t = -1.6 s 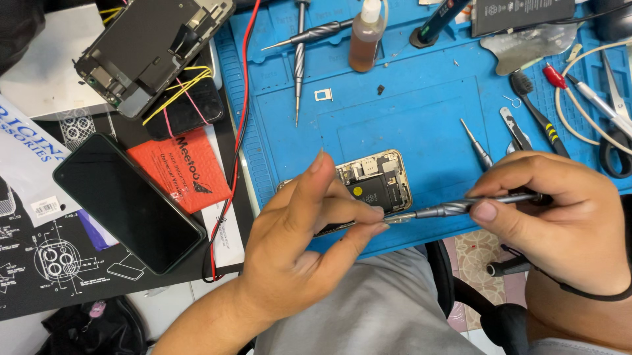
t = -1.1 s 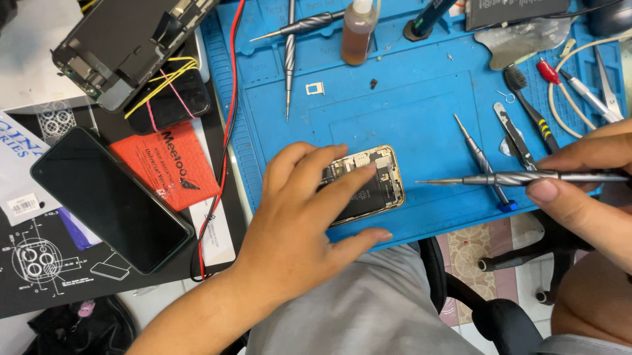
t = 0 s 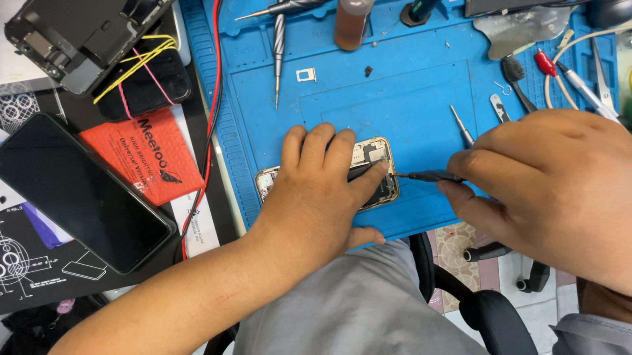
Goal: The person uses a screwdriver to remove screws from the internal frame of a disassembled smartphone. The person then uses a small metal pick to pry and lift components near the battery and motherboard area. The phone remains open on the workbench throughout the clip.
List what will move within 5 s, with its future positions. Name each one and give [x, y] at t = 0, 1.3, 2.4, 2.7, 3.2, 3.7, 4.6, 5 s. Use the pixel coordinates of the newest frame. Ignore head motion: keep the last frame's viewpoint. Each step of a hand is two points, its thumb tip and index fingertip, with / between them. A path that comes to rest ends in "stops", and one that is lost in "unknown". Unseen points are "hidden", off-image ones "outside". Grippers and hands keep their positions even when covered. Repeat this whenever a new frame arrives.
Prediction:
opened smartphone body with battery: [351, 177] [336, 189] [325, 195] [326, 193] [325, 189] [324, 190] [325, 189] [328, 191]
silver precision screwdriver with black cap: [446, 177] [484, 161] [394, 130] stops
tiny black phone component: [367, 71] [367, 71] [367, 71] [367, 71] [367, 115] [367, 157] hidden hidden
left hand: [376, 245]/[385, 163] [345, 251]/[328, 171] [304, 255]/[243, 188] [306, 254]/[247, 190] [306, 248]/[241, 185] stops
right hand: [450, 191]/[461, 171] [493, 173]/[494, 147] [385, 218]/[368, 157] [383, 215]/[371, 161] [377, 87]/[361, 79] [384, 173]/[366, 146] [402, 200]/[376, 167] [397, 174]/[383, 153]

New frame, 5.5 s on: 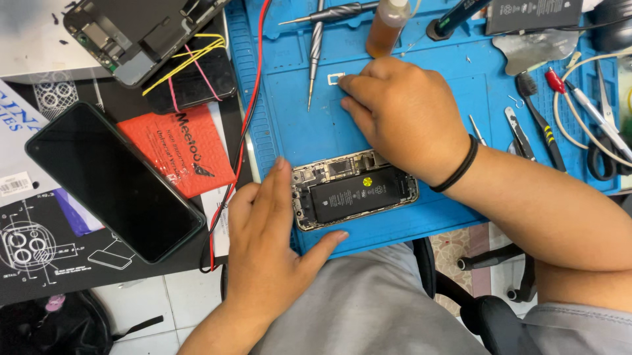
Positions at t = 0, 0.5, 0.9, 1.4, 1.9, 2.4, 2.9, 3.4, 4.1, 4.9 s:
opened smartphone body with battery: [354, 190] [357, 187] [363, 195] [372, 198] [366, 198] [367, 199] [362, 191] [356, 191] [357, 184] [357, 184]
silver SIM card tray: [336, 79] [333, 76] [332, 80] [377, 139] [397, 175] hidden hidden hidden hidden hidden
left hand: [341, 237]/[279, 163] [352, 212]/[334, 144] [349, 211]/[344, 172] [352, 213]/[352, 185] [353, 214]/[352, 183] [354, 214]/[353, 184] [352, 208]/[345, 163] [350, 234]/[314, 173] outside/[279, 337] outside/[322, 332]
right hand: [347, 105]/[344, 88] [346, 88]/[341, 80] [339, 86]/[341, 75] [390, 146]/[390, 133] [411, 180]/[403, 165] [421, 190]/[410, 173] [414, 184]/[401, 150] [408, 208]/[401, 149] [469, 202]/[473, 166] [469, 162]/[487, 140]

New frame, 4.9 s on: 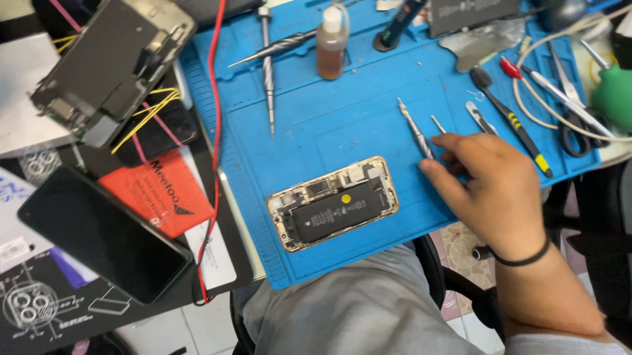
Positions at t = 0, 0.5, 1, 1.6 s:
detached phone display assembly: [114, 67] [114, 67] [124, 55] [110, 53]
left hand: outside [295, 354]/[268, 324] [282, 348]/[257, 327] [278, 331]/[253, 314]
right hand: [425, 165]/[436, 142] [322, 199]/[307, 173] outside [137, 8]/[138, 2]

